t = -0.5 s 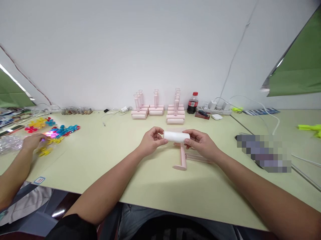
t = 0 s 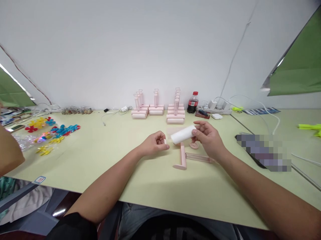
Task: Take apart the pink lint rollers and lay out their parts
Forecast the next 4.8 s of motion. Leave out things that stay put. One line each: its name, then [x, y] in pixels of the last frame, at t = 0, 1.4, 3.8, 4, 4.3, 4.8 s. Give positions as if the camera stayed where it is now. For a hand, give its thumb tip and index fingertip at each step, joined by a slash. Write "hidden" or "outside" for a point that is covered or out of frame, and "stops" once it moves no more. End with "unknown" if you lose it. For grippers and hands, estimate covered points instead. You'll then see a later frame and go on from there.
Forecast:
white lint roll: [184, 135] [195, 129] [198, 128] stops
pink roller frame: [183, 157] [183, 157] [184, 138] [187, 138] [181, 139] [181, 139]
clear pink roller handle: [198, 158] [198, 158] [185, 164] [184, 163] [184, 161] [184, 156]
round pink end cap: [166, 141] [171, 149] [171, 156] [171, 156] [173, 158] [176, 151]
round pink end cap: [194, 145] [194, 145] [189, 146] [188, 145] [183, 147] [183, 147]
left hand: [226, 147]/[220, 141] [225, 151]/[228, 154] [231, 138]/[232, 138] [233, 138]/[234, 139] [228, 146]/[227, 145] [230, 145]/[231, 145]
right hand: [248, 129]/[250, 123] [255, 127]/[257, 121] [249, 170]/[254, 172] [247, 171]/[252, 172] [247, 166]/[249, 167] [246, 162]/[249, 163]

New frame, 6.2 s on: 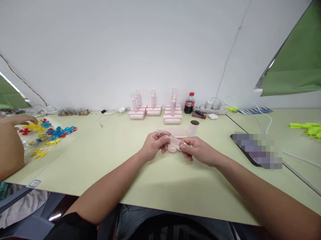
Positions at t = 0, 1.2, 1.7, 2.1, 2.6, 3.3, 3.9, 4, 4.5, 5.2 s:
clear pink roller handle: [169, 138] [162, 132] [185, 134] [200, 133] stops
pink roller frame: [173, 117] [173, 117] [173, 117] [173, 117] [173, 117] [162, 113] [189, 135] [191, 135] [201, 125] [187, 130]
clear pink roller handle: [173, 107] [173, 107] [173, 107] [173, 107] [173, 107] [163, 100] [217, 125] [216, 123] [230, 118] [211, 136]
pink handle hanging loop: hidden hidden hidden hidden [174, 99] [165, 88] [247, 116] [245, 111] [264, 109] [234, 140]
translucent roller cover: [173, 122] [173, 122] [173, 122] [173, 122] [174, 122] [162, 117] [178, 138] [178, 138] [158, 135] [153, 134]
white lint roll: hidden hidden hidden hidden hidden hidden hidden hidden [192, 126] [178, 128]
left hand: [225, 135]/[225, 135] [222, 134]/[216, 134] [239, 145]/[236, 136] [226, 144]/[220, 147] [223, 123]/[220, 115] [212, 118]/[206, 113] [237, 128]/[232, 117] [237, 132]/[232, 121] [213, 138]/[216, 129] [234, 133]/[232, 125]
right hand: [235, 144]/[242, 151] [251, 144]/[252, 141] [243, 139]/[244, 139] [256, 138]/[259, 139] [262, 138]/[263, 138] [267, 119]/[266, 119] [251, 130]/[244, 129] [252, 130]/[246, 130] [264, 121]/[258, 119] [245, 135]/[247, 128]

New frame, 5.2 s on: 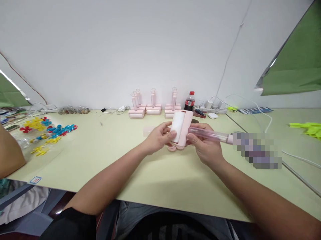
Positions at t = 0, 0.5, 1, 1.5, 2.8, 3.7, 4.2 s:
pink roller frame: [186, 129] [191, 144] [194, 156] [196, 159] [202, 161] stops
clear pink roller handle: [210, 135] [195, 165] hidden hidden hidden hidden hidden
pink handle hanging loop: [232, 139] [209, 178] [224, 179] hidden hidden hidden hidden
white lint roll: [177, 127] [177, 146] [184, 157] [184, 159] [170, 136] [180, 137] [184, 131]
round pink end cap: hidden hidden hidden hidden [172, 167] [168, 161] [170, 161]
left hand: [232, 132]/[231, 124] [238, 159]/[241, 141] [246, 166]/[245, 153] [245, 168]/[247, 156] [223, 129]/[218, 129] [223, 163]/[217, 160] [226, 173]/[230, 158]
right hand: [243, 134]/[246, 127] [243, 148]/[245, 141] [245, 161]/[246, 158] [251, 162]/[251, 162] [234, 147]/[229, 137] [246, 139]/[243, 134] [250, 134]/[248, 128]

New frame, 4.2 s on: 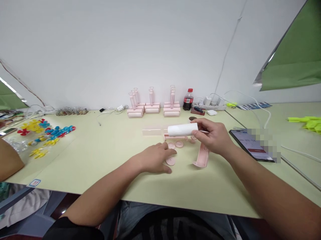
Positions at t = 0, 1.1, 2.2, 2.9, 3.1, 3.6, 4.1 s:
pink roller frame: [202, 157] [202, 157] [202, 157] [180, 166] [179, 156] [166, 151] [160, 147]
clear pink roller handle: hidden hidden hidden hidden [191, 160] [178, 150] [185, 148]
white lint roll: [183, 130] [177, 136] [131, 125] [139, 125] stops
round pink end cap: [171, 161] [160, 156] [153, 148] stops
left hand: [226, 171]/[231, 156] [218, 161]/[215, 156] [196, 119]/[191, 118] [247, 158]/[246, 162] [240, 154]/[240, 156] [226, 146]/[229, 145] [217, 151]/[217, 152]
right hand: [250, 131]/[248, 126] [246, 135]/[243, 130] [239, 139]/[233, 138] [245, 144]/[240, 141] [247, 145]/[236, 130] [233, 155]/[228, 150] [244, 157]/[240, 153]

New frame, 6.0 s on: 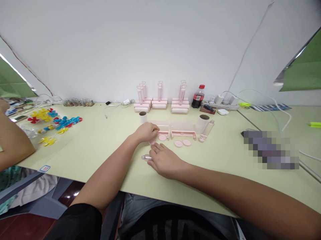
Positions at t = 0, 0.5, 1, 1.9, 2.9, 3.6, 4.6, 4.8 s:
pink roller frame: [162, 135] [154, 131] stops
clear pink roller handle: [147, 158] [148, 150] [176, 134] [168, 121] [189, 130] [141, 126] stops
pink handle hanging loop: hidden hidden hidden [195, 138] hidden [123, 128] [134, 123] [134, 123]
round pink end cap: [152, 142] hidden hidden hidden [149, 136] stops
left hand: [212, 131]/[210, 137] [212, 132]/[212, 137] [237, 141]/[231, 140] [218, 118]/[226, 132] [213, 120]/[208, 119] [197, 130]/[192, 129] [191, 118]/[188, 114] [190, 115]/[189, 113]
right hand: [204, 161]/[207, 153] [203, 154]/[206, 148] [230, 146]/[231, 145] [242, 148]/[244, 159] [239, 143]/[240, 141] [202, 123]/[204, 123] [215, 107]/[215, 99] [214, 104]/[214, 95]

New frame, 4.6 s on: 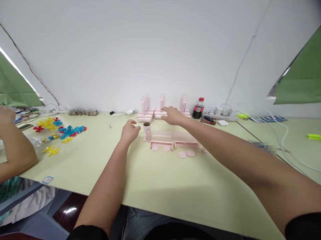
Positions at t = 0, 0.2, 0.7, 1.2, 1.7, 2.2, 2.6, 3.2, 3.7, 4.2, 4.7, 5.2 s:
pink lint roller: [161, 112] [161, 112] [163, 112] [165, 112] [164, 109] [183, 118] [231, 115] [252, 108] [238, 113] [235, 116] [195, 133] [200, 156]
translucent roller cover: [160, 117] [160, 117] [163, 116] [164, 116] [163, 112] [179, 124] [188, 131] [201, 141] [197, 135] [194, 138] stops
left hand: [195, 127]/[192, 124] [195, 125]/[193, 122] [200, 124]/[200, 122] [204, 126]/[204, 126] [200, 123]/[201, 125] [232, 138]/[226, 124] [238, 148]/[234, 134] [245, 160]/[246, 153] [243, 152]/[242, 146] [234, 153]/[234, 145] [249, 148]/[242, 135] [249, 171]/[250, 157]

